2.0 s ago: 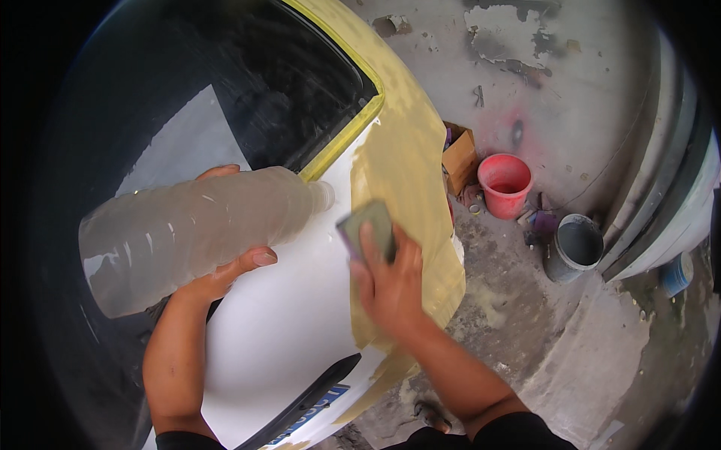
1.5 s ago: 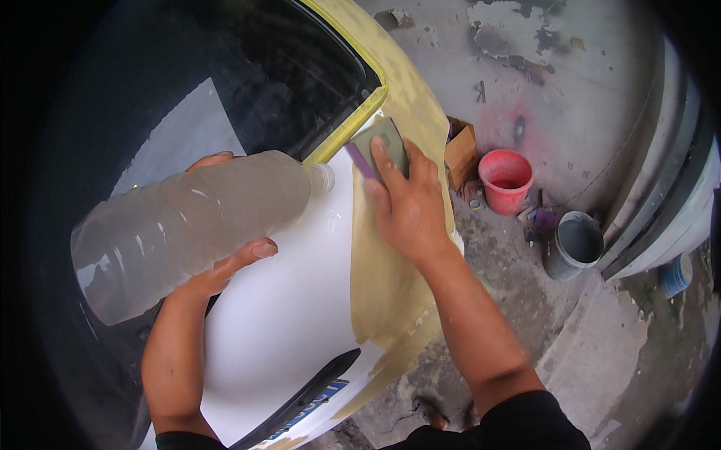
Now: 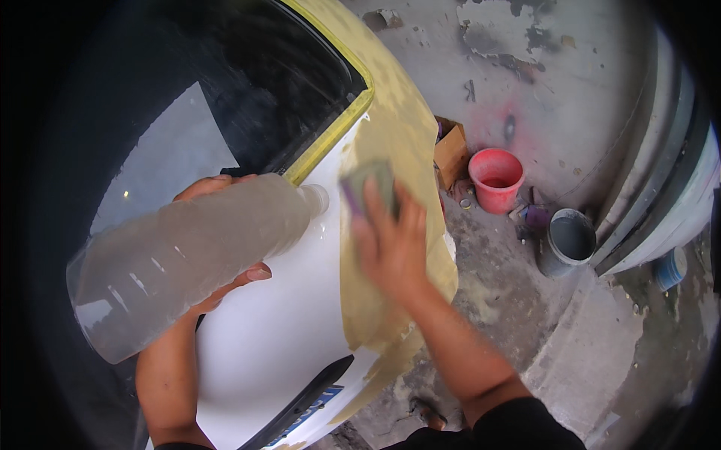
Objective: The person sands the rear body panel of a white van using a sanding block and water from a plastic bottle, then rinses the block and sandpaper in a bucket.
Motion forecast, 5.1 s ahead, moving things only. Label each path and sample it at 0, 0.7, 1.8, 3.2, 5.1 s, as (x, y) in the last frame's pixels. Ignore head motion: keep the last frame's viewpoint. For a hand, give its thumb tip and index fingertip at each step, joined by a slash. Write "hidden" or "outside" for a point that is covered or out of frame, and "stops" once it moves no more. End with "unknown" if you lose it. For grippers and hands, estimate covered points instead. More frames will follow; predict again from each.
clear plastic water bottle: (189, 256) (183, 275) (182, 257) (200, 267) (208, 273)
sanding block with purple sandpaper: (371, 192) (364, 220) (390, 123) (422, 121) (421, 138)
left hand: (275, 285)/(229, 185) (266, 293)/(238, 204) (271, 297)/(213, 172) (283, 288)/(238, 195) (217, 211)/(232, 192)
right hand: (359, 223)/(367, 182) (354, 253)/(361, 216) (388, 161)/(384, 120) (413, 141)/(425, 114) (414, 159)/(424, 132)

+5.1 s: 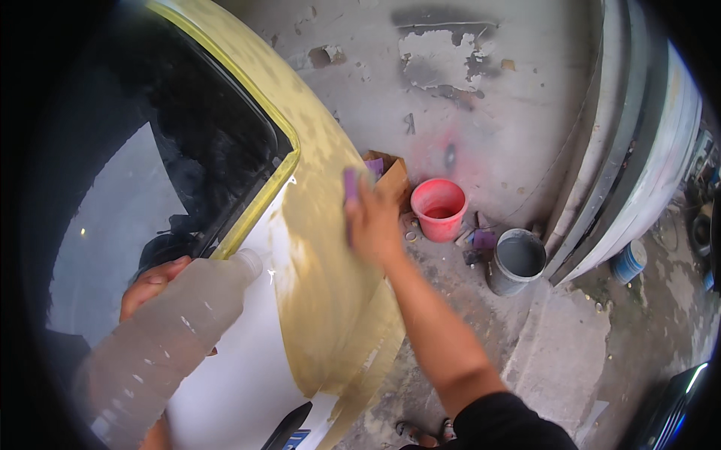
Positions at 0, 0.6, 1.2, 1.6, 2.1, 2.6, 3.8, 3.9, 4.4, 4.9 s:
clear plastic water bottle: (167, 341) (189, 249) (203, 233) (195, 229) (184, 236) (206, 216) (177, 212) (178, 213) (165, 222) (163, 215)
sanding block with purple sandpaper: (358, 188) (335, 233) (341, 139) (338, 139) (329, 137) (358, 163) (317, 182) (292, 245) (291, 229) (325, 182)
left hand: (167, 283)/(178, 261) (257, 270)/(218, 184) (275, 254)/(237, 169) (276, 242)/(233, 163) (270, 245)/(217, 161) (276, 238)/(227, 157) (261, 218)/(202, 146) (259, 217)/(201, 147) (258, 222)/(204, 154) (261, 221)/(212, 161)
right hand: (352, 210)/(361, 181) (329, 241)/(339, 206) (336, 174)/(340, 140) (347, 177)/(346, 142) (342, 170)/(342, 137) (350, 191)/(357, 158) (325, 221)/(299, 192) (312, 252)/(285, 230) (304, 258)/(278, 228) (318, 223)/(311, 184)

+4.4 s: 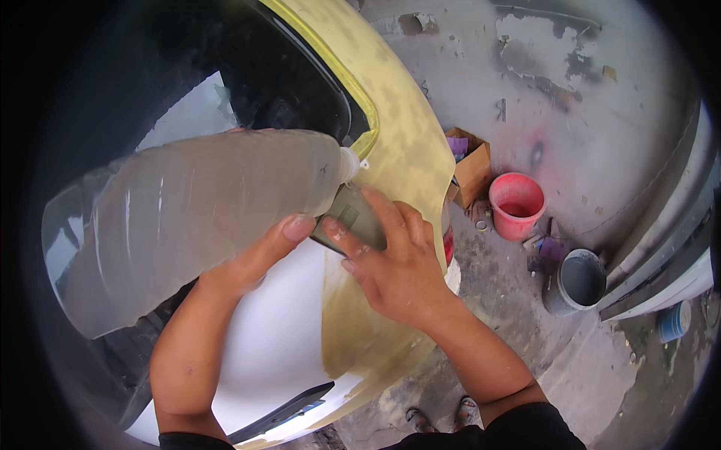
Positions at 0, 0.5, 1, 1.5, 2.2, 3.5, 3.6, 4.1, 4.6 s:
clear plastic water bottle: (194, 216) (195, 203) (221, 191) (234, 197) (247, 215) (264, 214) (265, 211) (259, 208) (260, 215)
sanding block with purple sandpaper: (350, 223) (400, 174) (410, 180) (418, 212) (440, 208) (439, 207) (437, 188) (440, 190) (419, 245)
left hand: (305, 227)/(249, 134) (310, 223)/(261, 139) (316, 229)/(269, 140) (328, 247)/(286, 148) (323, 258)/(285, 150) (302, 275)/(246, 142) (301, 275)/(245, 136) (306, 273)/(244, 135) (309, 274)/(253, 144)
right hand: (360, 256)/(335, 221) (384, 218)/(382, 175) (389, 228)/(399, 186) (404, 241)/(411, 208) (424, 236)/(434, 207) (432, 245)/(435, 217) (430, 234)/(434, 206) (426, 221)/(436, 188) (413, 260)/(422, 229)

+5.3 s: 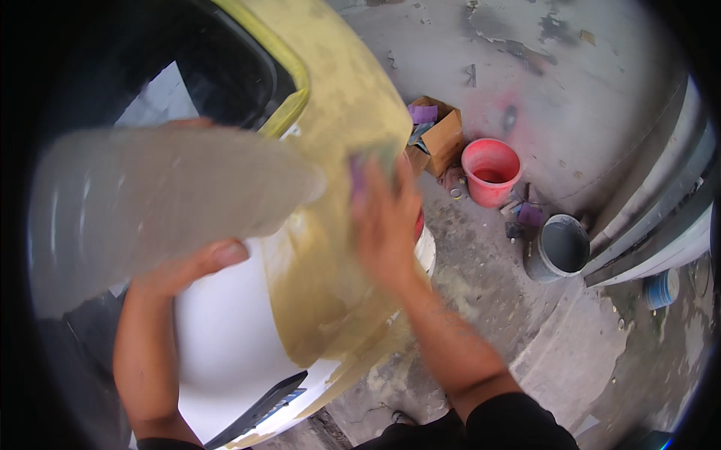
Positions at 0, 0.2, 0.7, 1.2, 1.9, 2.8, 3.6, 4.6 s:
clear plastic water bottle: (167, 202) (157, 168) (131, 370) (185, 422) (212, 431) (206, 421) (184, 406) (169, 410)
sanding block with purple sandpaper: (374, 171) (369, 178) (308, 238) (293, 323) (298, 348) (295, 348) (292, 303) (284, 262)
left hand: (244, 254)/(203, 134) (260, 246)/(225, 131) (201, 398)/(156, 317) (227, 437)/(169, 380) (243, 432)/(187, 406) (236, 420)/(203, 402) (236, 414)/(190, 371) (219, 418)/(162, 371)
right hand: (360, 210)/(366, 173) (355, 215)/(361, 177) (302, 269)/(299, 239) (297, 344)/(286, 341) (306, 360)/(292, 363) (303, 349)/(289, 355) (294, 325)/(281, 311) (281, 298)/(278, 266)

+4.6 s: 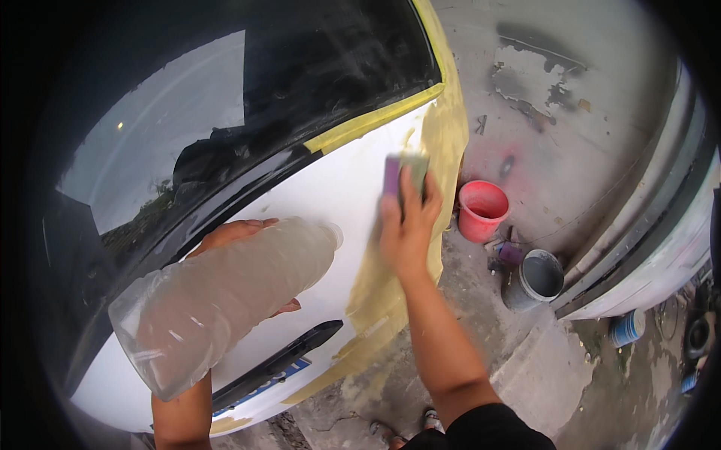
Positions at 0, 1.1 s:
clear plastic water bottle: (225, 295) (237, 271)
sanding block with purple sandpaper: (406, 181) (372, 273)
left hand: (300, 316)/(262, 229) (298, 305)/(269, 209)
right hand: (385, 213)/(399, 183) (360, 285)/(370, 259)

